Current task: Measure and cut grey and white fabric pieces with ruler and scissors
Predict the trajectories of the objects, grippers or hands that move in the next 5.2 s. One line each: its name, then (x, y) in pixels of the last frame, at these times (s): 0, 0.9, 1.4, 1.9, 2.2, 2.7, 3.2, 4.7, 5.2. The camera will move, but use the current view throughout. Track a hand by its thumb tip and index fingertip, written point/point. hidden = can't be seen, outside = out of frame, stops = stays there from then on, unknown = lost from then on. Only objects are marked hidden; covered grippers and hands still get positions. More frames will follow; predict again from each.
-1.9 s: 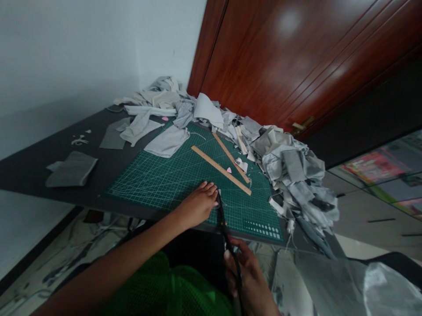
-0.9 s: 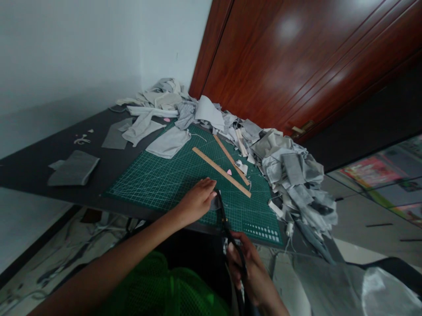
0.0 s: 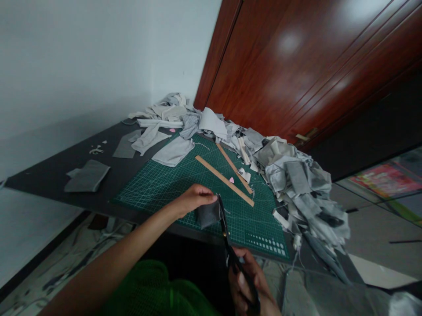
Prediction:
left hand: (220, 200)/(214, 206) (217, 206)/(210, 211) (217, 204)/(209, 210) (217, 204)/(211, 210) (217, 203)/(210, 209) (218, 204)/(210, 210) (218, 204)/(208, 210) stops
right hand: (239, 274)/(231, 255) (232, 279)/(228, 256) (232, 281)/(228, 256) (233, 279)/(229, 257) (233, 279)/(227, 257) (236, 283)/(228, 258) (235, 281)/(226, 259) (231, 282)/(226, 258) (234, 284)/(225, 260)

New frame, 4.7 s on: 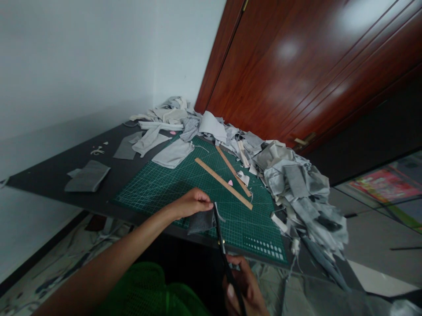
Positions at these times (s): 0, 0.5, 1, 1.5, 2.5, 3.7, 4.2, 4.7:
black tailor's scissors: (224, 255) (224, 256) (223, 256) (224, 255) (223, 253) (222, 250) (252, 239) (276, 230)
small folded dark grey fabric piece: (200, 221) (201, 221) (202, 222) (202, 222) (202, 221) (202, 195) (209, 205) (225, 194)
left hand: (216, 207)/(205, 213) (216, 208)/(204, 214) (216, 209)/(204, 214) (216, 209)/(204, 214) (215, 209)/(206, 215) (207, 183)/(204, 189) (215, 191)/(209, 200) (236, 190)/(227, 192)
right hand: (228, 286)/(224, 261) (230, 288)/(222, 263) (227, 286)/(221, 263) (229, 285)/(222, 263) (226, 285)/(225, 258) (231, 274)/(223, 259) unknown

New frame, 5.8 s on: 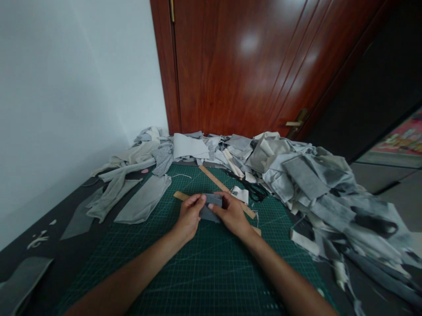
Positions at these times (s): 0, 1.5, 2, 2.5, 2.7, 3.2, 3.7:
small folded dark grey fabric piece: (211, 208) (213, 203) (213, 202) (214, 203) (214, 204) (218, 202) (212, 204)
left hand: (208, 197)/(208, 200) (206, 197)/(204, 201) (209, 197)/(210, 198) (210, 199)/(209, 204) (208, 198)/(211, 202) (200, 193)/(206, 192) (211, 198)/(212, 202)
right hand: (209, 206)/(212, 196) (210, 204)/(216, 197) (220, 196)/(222, 202) (224, 194)/(221, 200) (225, 194)/(222, 198) (226, 194)/(223, 198) (221, 200)/(216, 195)

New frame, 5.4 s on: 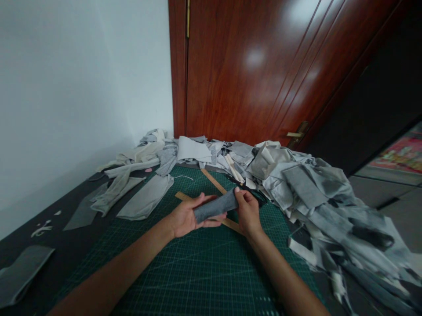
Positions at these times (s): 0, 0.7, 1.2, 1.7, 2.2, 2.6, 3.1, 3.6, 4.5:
small folded dark grey fabric piece: (216, 206) (208, 199) (213, 201) (214, 202) (216, 211) (213, 213) (217, 205) (216, 208) (213, 210)
left hand: (207, 195)/(219, 199) (207, 196)/(215, 195) (214, 202)/(213, 201) (209, 199)/(213, 199) (216, 208)/(213, 204) (215, 206)/(210, 194) (210, 201)/(206, 197) (211, 201)/(211, 200) (213, 202)/(211, 199)

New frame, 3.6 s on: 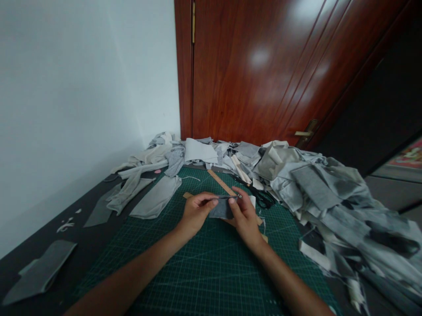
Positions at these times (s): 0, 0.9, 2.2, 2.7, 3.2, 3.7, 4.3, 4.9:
small folded dark grey fabric piece: (223, 207) (220, 210) (218, 211) (220, 213) (214, 207) (224, 211) stops
left hand: (218, 200)/(218, 199) (220, 202)/(218, 198) (220, 200)/(217, 202) (220, 201)/(213, 208) (215, 197)/(210, 200) (222, 203)/(222, 199) (221, 202)/(217, 202) (221, 202)/(216, 203)
right hand: (231, 200)/(228, 193) (226, 204)/(226, 208) (226, 204)/(225, 207) (227, 203)/(225, 205) (217, 219)/(211, 210) (227, 200)/(225, 204) (224, 202)/(229, 205) (230, 201)/(233, 204)

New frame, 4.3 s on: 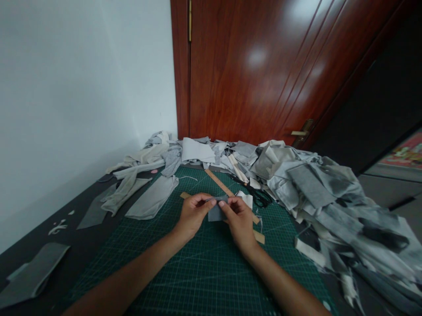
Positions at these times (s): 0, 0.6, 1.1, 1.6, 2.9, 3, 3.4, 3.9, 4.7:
small folded dark grey fabric piece: (217, 211) (220, 211) (220, 210) (217, 219) (220, 203) (220, 204) (213, 207) (216, 207) (215, 204)
right hand: (222, 202)/(226, 205) (227, 201)/(230, 204) (228, 199)/(225, 201) (222, 205)/(218, 205) (220, 204)/(223, 197) (222, 205)/(223, 200) (220, 214)/(212, 209) (222, 214)/(212, 203) (214, 215)/(211, 201)

